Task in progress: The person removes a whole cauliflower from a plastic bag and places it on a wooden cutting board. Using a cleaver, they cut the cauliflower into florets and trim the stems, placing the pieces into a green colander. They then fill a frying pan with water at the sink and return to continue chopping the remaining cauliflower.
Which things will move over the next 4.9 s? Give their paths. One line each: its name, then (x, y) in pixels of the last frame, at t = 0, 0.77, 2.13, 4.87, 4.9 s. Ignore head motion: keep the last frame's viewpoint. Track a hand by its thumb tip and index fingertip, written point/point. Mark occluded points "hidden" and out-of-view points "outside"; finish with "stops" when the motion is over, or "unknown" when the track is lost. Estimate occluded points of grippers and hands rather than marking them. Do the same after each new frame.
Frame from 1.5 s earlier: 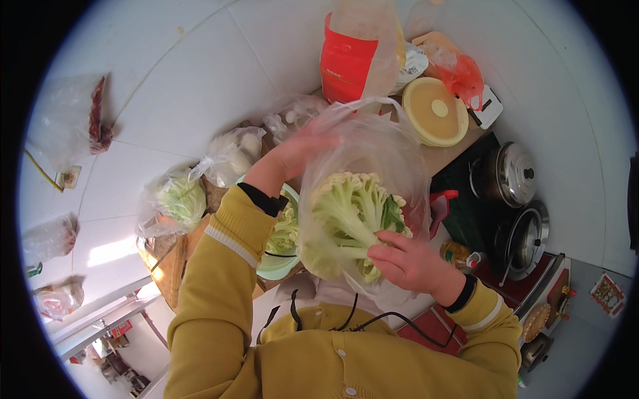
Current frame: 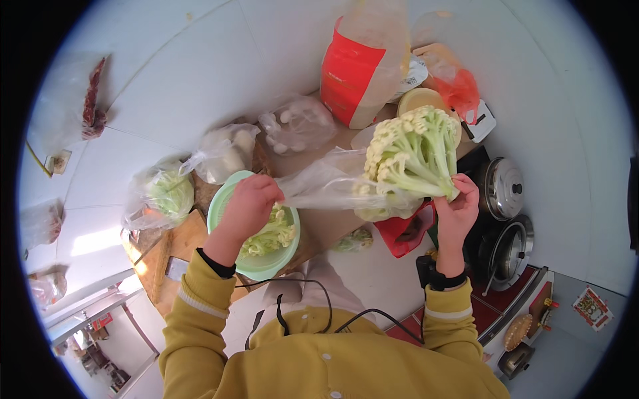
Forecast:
whole cauliflower head: (413, 155) (481, 187) (211, 271) (182, 285) (182, 285)
clear plastic bag: (334, 183) (321, 168) (275, 152) stops
wooden rolling pin: hidden hidden (142, 301) (132, 242) (132, 250)
cleaver with yellow handle: (178, 269) (178, 269) (178, 269) (214, 256) (214, 256)
left hand: (272, 200)/(275, 199) (262, 166)/(266, 166) (186, 337)/(191, 328) (140, 273)/(130, 264) (147, 278)/(138, 268)
right hand: (433, 193)/(451, 183) (485, 207)/(479, 189) (213, 287)/(213, 274) (223, 287)/(218, 278) (222, 286)/(217, 278)

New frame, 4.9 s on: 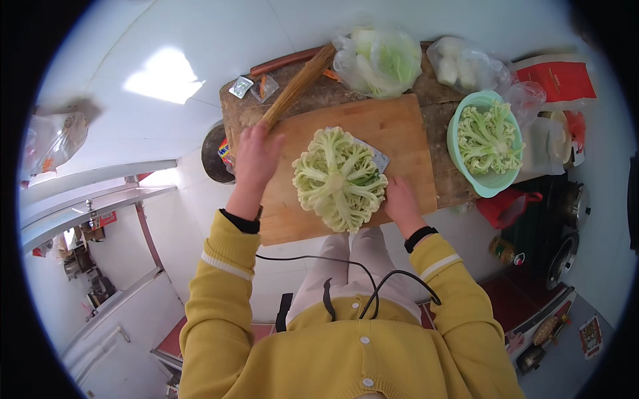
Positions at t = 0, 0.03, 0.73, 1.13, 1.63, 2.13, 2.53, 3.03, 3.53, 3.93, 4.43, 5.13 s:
whole cauliflower head: (338, 180) (338, 180) (333, 159) (337, 166) (335, 167) (334, 166) (330, 170) (327, 172) (325, 178) stops
wooden rolling pin: (297, 87) (289, 101) stops
cleaver with yellow handle: (375, 160) (376, 160) (403, 161) (419, 150) (372, 128) (375, 115) (343, 141) (317, 131) (321, 136) (328, 141) (321, 139) (352, 138)
left hand: (275, 140)/(260, 122) (292, 151)/(276, 131) (324, 178)/(320, 165) (329, 186)/(340, 175) (341, 188)/(333, 169) (342, 192)/(334, 174) (341, 195)/(335, 180) (340, 199)/(339, 184) (340, 205)/(337, 189) (337, 210)/(336, 194) (333, 208)/(332, 192) (325, 189)/(320, 173)
right hand: (390, 198)/(389, 186) (390, 197)/(389, 186) (423, 193)/(428, 184) (418, 199)/(415, 195) (390, 174)/(389, 168) (388, 160)/(390, 155) (362, 181)/(366, 179) (362, 163)/(357, 157) (361, 168)/(360, 163) (358, 174)/(358, 167) (348, 173)/(345, 169) (362, 178)/(360, 177)

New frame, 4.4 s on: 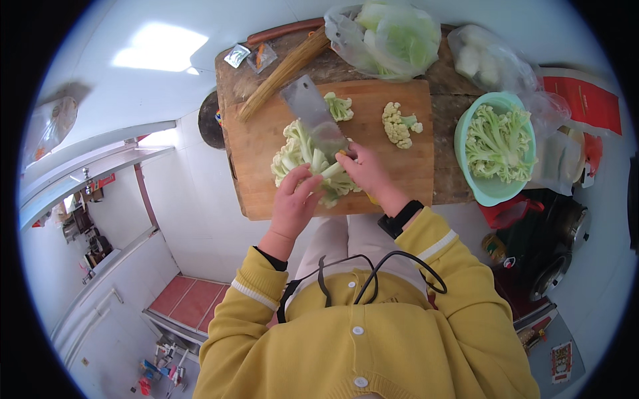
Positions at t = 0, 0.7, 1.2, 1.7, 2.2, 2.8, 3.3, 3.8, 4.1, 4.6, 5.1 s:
cleaver with yellow handle: (315, 118) (347, 120) (333, 118) (354, 117) (341, 115) (355, 130) (368, 127) (396, 122) (407, 124) (420, 124) (421, 127)
small green cauliflower leaf: hidden hidden hidden hidden hidden hidden (326, 173) (319, 146) (315, 127) (305, 90) (160, 132)
left hand: (319, 193)/(319, 178) (312, 173)/(307, 156) (311, 171)/(304, 156) (314, 170)/(300, 158) (317, 171)/(300, 159) (317, 166)/(294, 161) (306, 163)/(283, 159) (333, 163)/(336, 154) (329, 157)/(330, 152) (303, 129)/(301, 135) (161, 132)/(163, 131)
right hand: (339, 157)/(338, 151) (354, 164)/(352, 161) (341, 159)/(342, 155) (351, 159)/(352, 158) (337, 157)/(341, 155) (343, 175)/(344, 170) (352, 170)/(355, 169) (377, 163)/(379, 170) (387, 167)/(387, 168) (397, 168)/(398, 172) (400, 173)/(403, 177)

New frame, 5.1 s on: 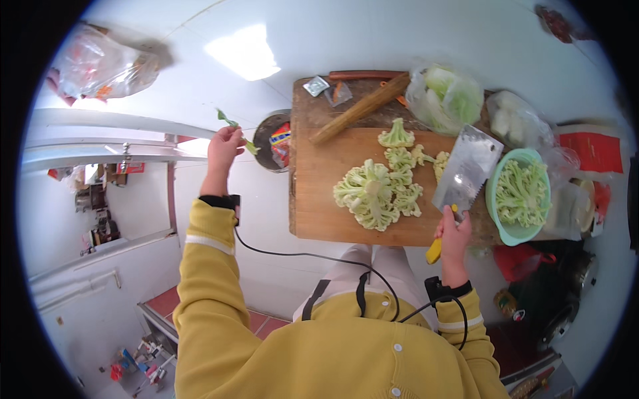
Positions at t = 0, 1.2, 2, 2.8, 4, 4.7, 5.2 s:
whole cauliflower head: (367, 195) (368, 198) (363, 192) (362, 192) (364, 195) (345, 197) (339, 203)
cleaver with yellow handle: (466, 172) (413, 176) (390, 164) (407, 187) (389, 176) (374, 158) (359, 161)
left hand: (239, 130)/(239, 130) (361, 196)/(345, 175) (361, 187)/(337, 177) (361, 186)/(327, 183) (351, 194)/(348, 181) (328, 204)/(326, 192) (324, 215)/(324, 202)
right hand: (447, 207)/(448, 211) (402, 218)/(400, 215) (381, 199)/(383, 198) (392, 222)/(394, 225) (377, 210)/(377, 207) (370, 197)/(371, 196) (362, 197)/(365, 194)

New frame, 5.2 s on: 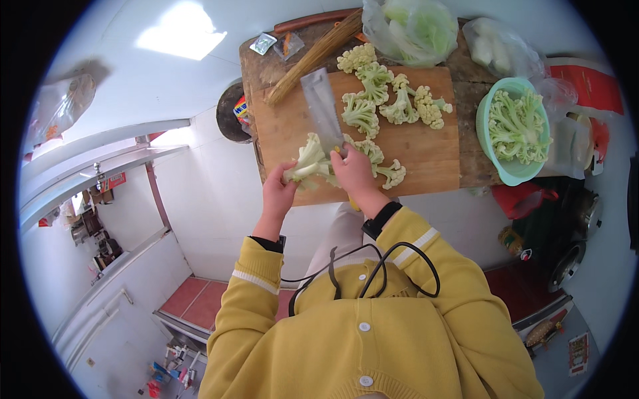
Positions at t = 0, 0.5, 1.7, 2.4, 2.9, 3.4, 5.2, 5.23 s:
cleaver with yellow handle: (323, 112) (330, 117) (316, 113) (314, 114) (325, 97) (325, 123) (313, 124) (313, 123)
left hand: (298, 179)/(294, 165) (304, 174)/(299, 162) (302, 173)/(299, 160) (303, 171)/(298, 159) (299, 168)/(294, 159) (300, 161)/(296, 162) (290, 163)/(291, 154) (290, 163)/(291, 155)
right hand: (333, 151)/(338, 147) (341, 160)/(343, 158) (329, 149)/(333, 145) (328, 153)/(333, 152) (334, 140)/(340, 142) (338, 162)/(344, 161) stops

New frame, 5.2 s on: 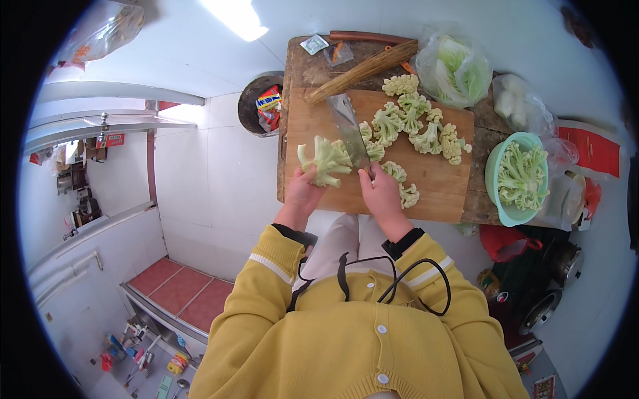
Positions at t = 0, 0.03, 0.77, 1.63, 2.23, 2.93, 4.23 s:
whole cauliflower head: (326, 162) (325, 161) (318, 173) (249, 147) (264, 97) hidden hidden
cleaver with yellow handle: (349, 133) (349, 132) (391, 137) (417, 130) (463, 158) (391, 230) (387, 217)
left hand: (314, 165)/(315, 157) (313, 165)/(314, 157) (294, 177)/(306, 152) (228, 163)/(243, 149) (301, 132)/(302, 125) (336, 149)/(319, 139) (327, 147)/(323, 139)
right hand: (360, 173)/(366, 172) (360, 174)/(366, 173) (390, 177)/(394, 179) (407, 167)/(410, 174) (444, 193)/(445, 200) (415, 245)/(415, 244) (400, 227)/(404, 227)

